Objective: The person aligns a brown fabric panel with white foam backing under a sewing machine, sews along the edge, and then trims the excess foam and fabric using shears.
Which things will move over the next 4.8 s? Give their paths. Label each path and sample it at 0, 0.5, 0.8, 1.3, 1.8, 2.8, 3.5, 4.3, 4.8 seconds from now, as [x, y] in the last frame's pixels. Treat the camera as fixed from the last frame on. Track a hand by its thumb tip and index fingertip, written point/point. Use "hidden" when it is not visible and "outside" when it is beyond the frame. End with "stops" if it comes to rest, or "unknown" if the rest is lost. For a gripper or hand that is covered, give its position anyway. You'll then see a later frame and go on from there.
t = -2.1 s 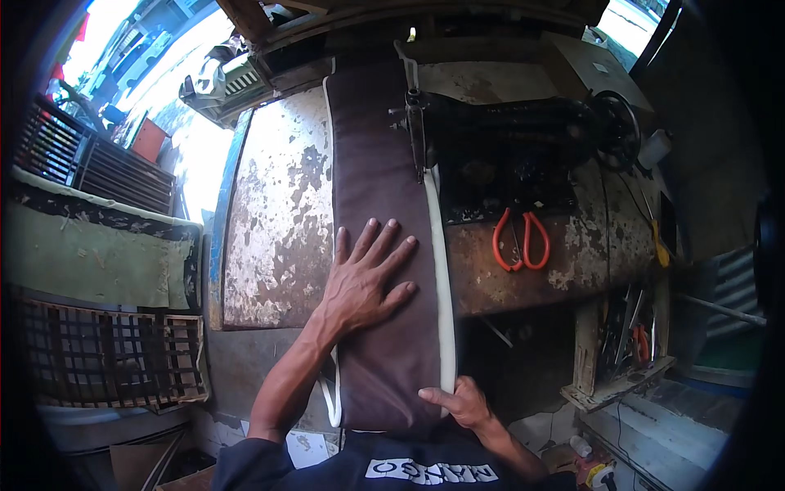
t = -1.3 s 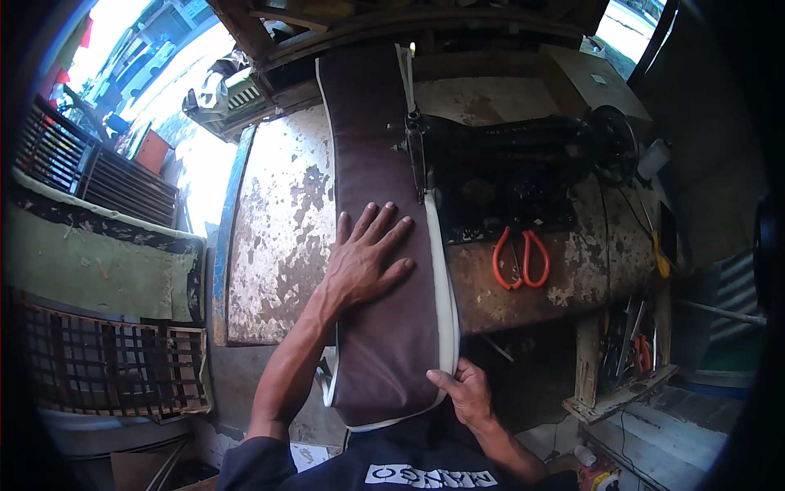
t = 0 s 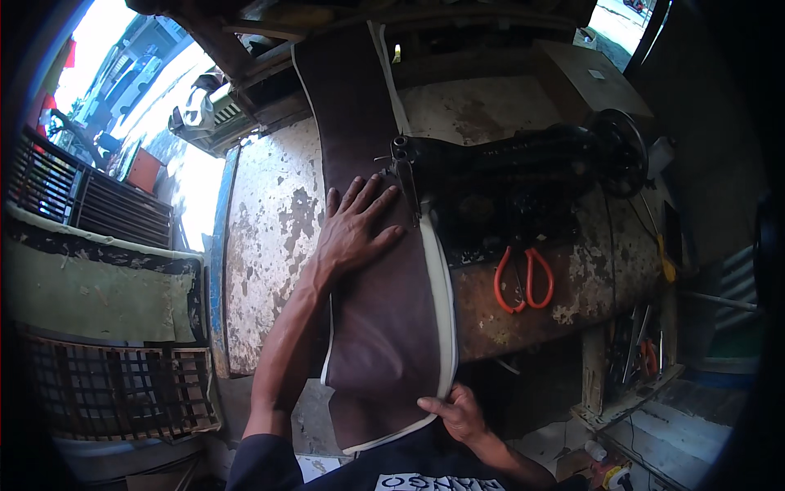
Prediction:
brown fabric panel with white foam backing: [374, 221] [374, 213] [376, 210] [376, 211] [372, 216] [378, 218] [371, 209] [371, 199] [368, 193]
right hand: [422, 398]/[419, 392] [431, 390]/[432, 386] [429, 385]/[429, 383] [434, 401]/[435, 392] [432, 411]/[433, 396] [432, 423]/[430, 413] [424, 399]/[423, 388] [419, 403]/[419, 402] [424, 397]/[434, 408]

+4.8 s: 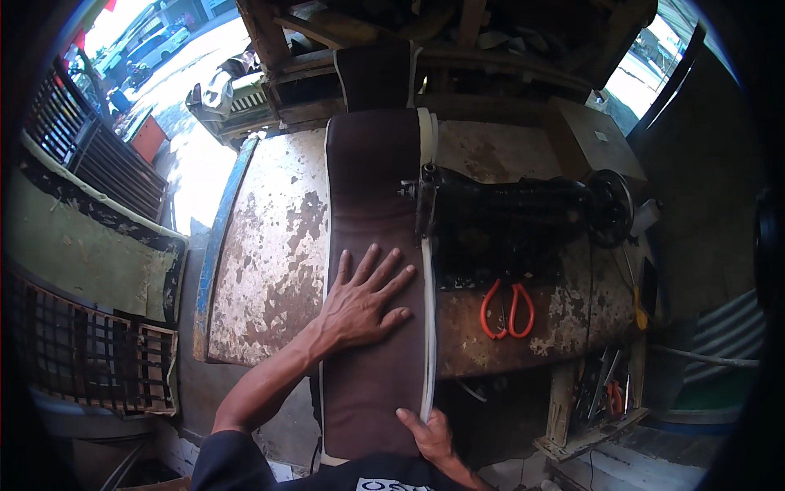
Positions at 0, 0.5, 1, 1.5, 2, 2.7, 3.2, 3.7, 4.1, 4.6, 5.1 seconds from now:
brown fabric panel with white foam backing: [378, 209] [376, 203] [377, 196] [376, 196] [376, 195] [376, 193] [375, 190] [378, 176] [373, 188] [373, 193] [375, 184]
left hand: [407, 311]/[409, 265] [409, 319]/[407, 271] [409, 341]/[405, 294] unknown
right hand: [398, 410]/[405, 423] [407, 403]/[412, 422] [414, 395]/[401, 400] [423, 380]/[405, 391] [425, 380]/[433, 366] [409, 362]/[418, 352] [405, 355]/[422, 344] [405, 349]/[428, 338] [419, 372]/[430, 368] [422, 370]/[416, 355] [407, 393]/[408, 363]

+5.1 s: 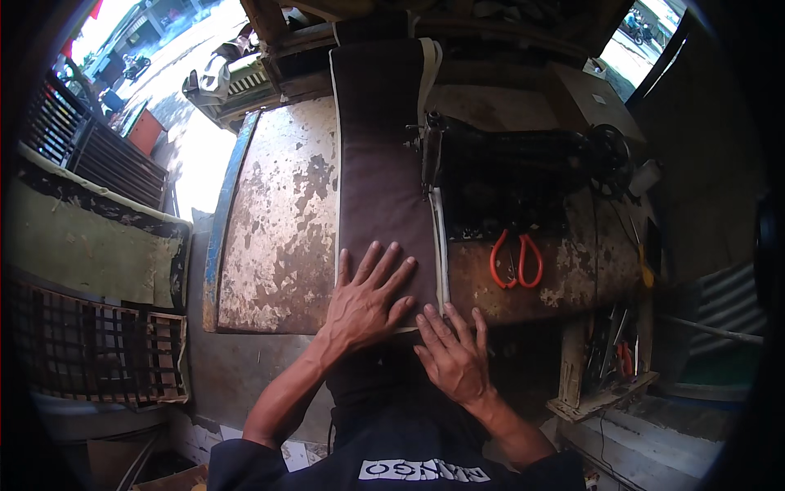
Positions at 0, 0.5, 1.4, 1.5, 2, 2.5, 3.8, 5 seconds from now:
brown fabric panel with white foam backing: [380, 141] [380, 137] [377, 111] [376, 110] [375, 100] [375, 93] hidden [345, 139]
left hand: [410, 299]/[410, 260] [410, 287]/[409, 245] [409, 249]/[407, 208] [410, 244]/[406, 203] [412, 229]/[404, 187] [411, 212]/[402, 172] unknown
right hand: [420, 349]/[420, 317] [419, 338]/[423, 307] [410, 301]/[418, 262] [410, 297]/[418, 258] [424, 279]/[434, 249] [437, 276]/[445, 255] [437, 278]/[439, 262] [460, 137]/[434, 120]

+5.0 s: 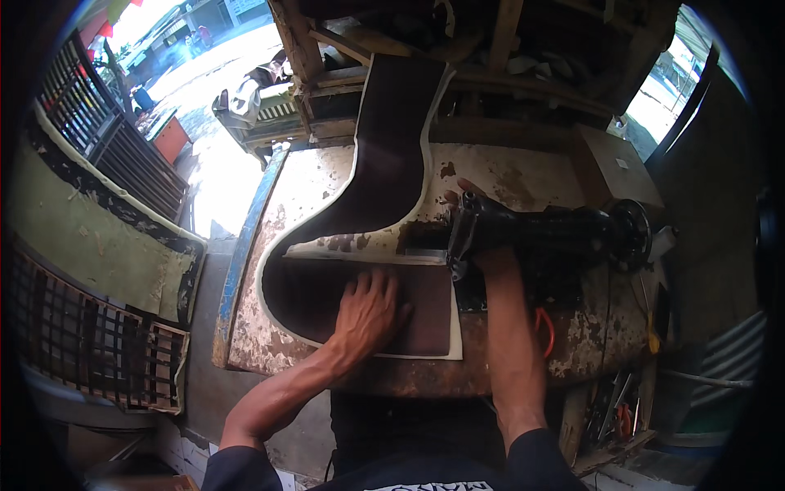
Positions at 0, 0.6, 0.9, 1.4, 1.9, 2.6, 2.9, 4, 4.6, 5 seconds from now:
brown fabric panel with white foam backing: [374, 196] [379, 210] [379, 211] [383, 205] [381, 199] [375, 192] [374, 188] [349, 192] [306, 199] [291, 222]
orange-handled shears: [541, 319] [541, 319] [541, 319] [541, 319] [541, 319] [541, 319] [541, 319] [541, 319] [541, 319] [522, 319]
left hand: [406, 309]/[391, 275] [435, 321]/[450, 282] [440, 315]/[443, 270] [437, 289]/[430, 244] [434, 288]/[430, 242] [435, 272]/[431, 219] [434, 261]/[431, 212] [415, 244]/[395, 209] [368, 225]/[357, 208] [342, 259]/[329, 244]
right hand: [488, 206]/[464, 186] [459, 222]/[461, 201] [462, 224]/[461, 202] [459, 227]/[461, 204] [465, 225]/[464, 205] [474, 221]/[459, 201] [474, 227]/[468, 208] [612, 246]/[602, 241] [555, 333]/[564, 319] [522, 322]/[546, 299]

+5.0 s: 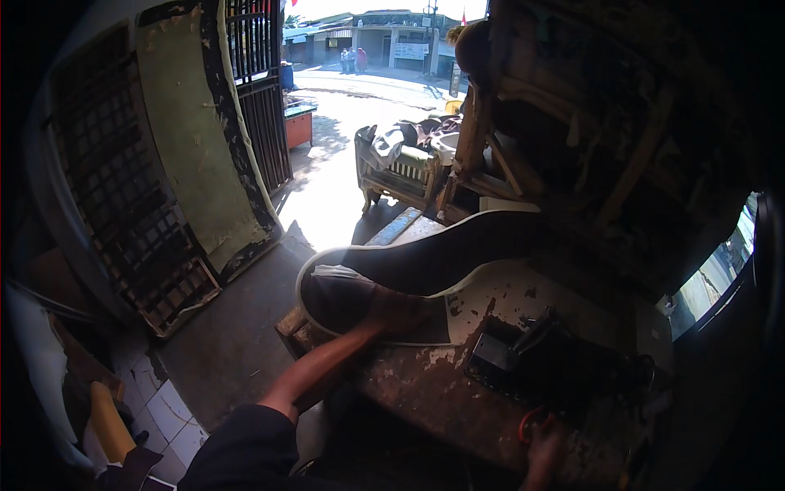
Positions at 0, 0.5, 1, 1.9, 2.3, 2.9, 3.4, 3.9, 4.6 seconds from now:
brown fabric panel with white foam backing: [405, 268] [399, 271] [406, 271] [429, 312] [429, 314] [427, 314] hidden hidden [432, 340]
orange-handled shears: [536, 420] [507, 418] [450, 379] [437, 454] [437, 455] [433, 456] [430, 459] [430, 456] [436, 451]
left hand: [428, 316]/[420, 300] [428, 316]/[420, 306] [427, 314]/[420, 290] [443, 399]/[454, 358] [441, 398]/[453, 359] [440, 405]/[455, 365] unknown
right hand: [531, 427]/[556, 417] [498, 439]/[501, 414] [456, 368]/[440, 371] [429, 456]/[418, 461] [425, 457]/[418, 464] [426, 460]/[413, 463] [416, 463]/[411, 467] [419, 457]/[409, 466] [427, 450]/[412, 461]

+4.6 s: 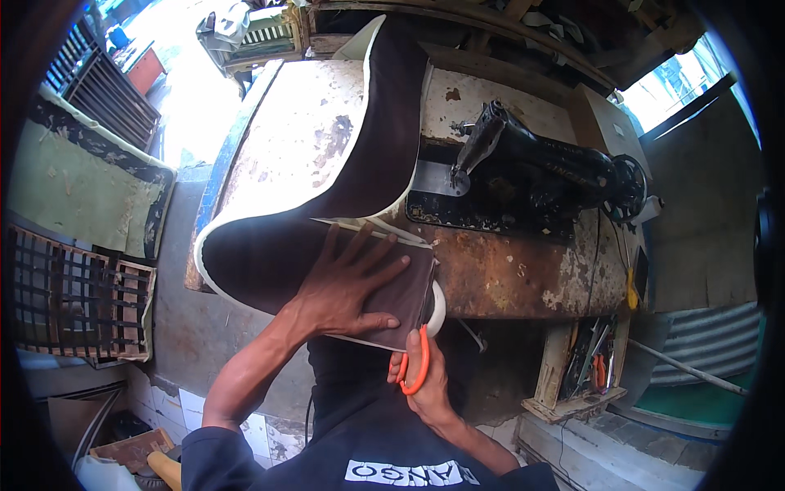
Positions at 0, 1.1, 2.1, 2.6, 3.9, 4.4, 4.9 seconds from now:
brown fabric panel with white foam backing: [350, 196] [358, 136] [254, 114] [353, 182] [291, 155] [293, 189] [288, 186]
orange-handled shears: [420, 336] [407, 299] [523, 338] [430, 291] [432, 328] [398, 338] [390, 328]
left hand: [396, 326]/[402, 259] [340, 200]/[347, 168] [290, 95]/[275, 87] [375, 69]/[335, 45] [339, 165]/[323, 143] [367, 302]/[345, 247] [356, 291]/[350, 249]
right hand: [410, 334]/[402, 349] [393, 320]/[423, 296] [506, 340]/[524, 340] [413, 313]/[443, 295] [422, 353]/[434, 338] [395, 351]/[394, 351] [387, 346]/[387, 339]

